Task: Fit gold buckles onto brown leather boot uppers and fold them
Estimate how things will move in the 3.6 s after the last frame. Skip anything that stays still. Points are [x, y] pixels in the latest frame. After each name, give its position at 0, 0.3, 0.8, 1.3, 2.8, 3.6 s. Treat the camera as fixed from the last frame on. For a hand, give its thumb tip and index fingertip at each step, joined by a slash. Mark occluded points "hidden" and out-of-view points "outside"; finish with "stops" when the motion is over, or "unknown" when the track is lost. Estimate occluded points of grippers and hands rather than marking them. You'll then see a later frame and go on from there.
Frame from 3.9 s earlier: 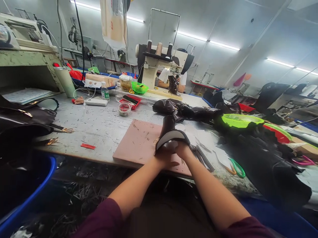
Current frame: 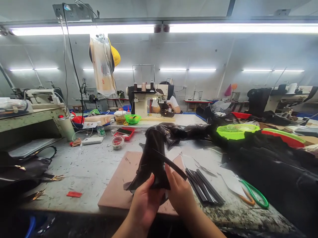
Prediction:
brown leather boot upper: [152, 162] [152, 169] [150, 181] [151, 180] [149, 183] [162, 186]
black reinforcement strip: hidden hidden hidden [209, 185] [142, 207] [134, 206]
left hand: [155, 175]/[158, 170] [160, 174]/[163, 170] [165, 183]/[165, 183] [171, 194]/[169, 190] [124, 185]/[128, 187] [124, 189]/[122, 194]
right hand: [172, 182]/[168, 164] [168, 183]/[168, 164] [170, 199]/[167, 189] [203, 177]/[201, 176] outside [171, 193]/[166, 193]

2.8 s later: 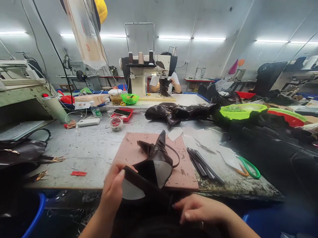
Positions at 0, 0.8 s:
brown leather boot upper: [153, 164] [167, 166]
black reinforcement strip: [147, 186] [140, 187]
left hand: [126, 167]/[131, 169] [127, 172]/[125, 176]
right hand: [182, 211]/[180, 217] [176, 172]/[170, 171]

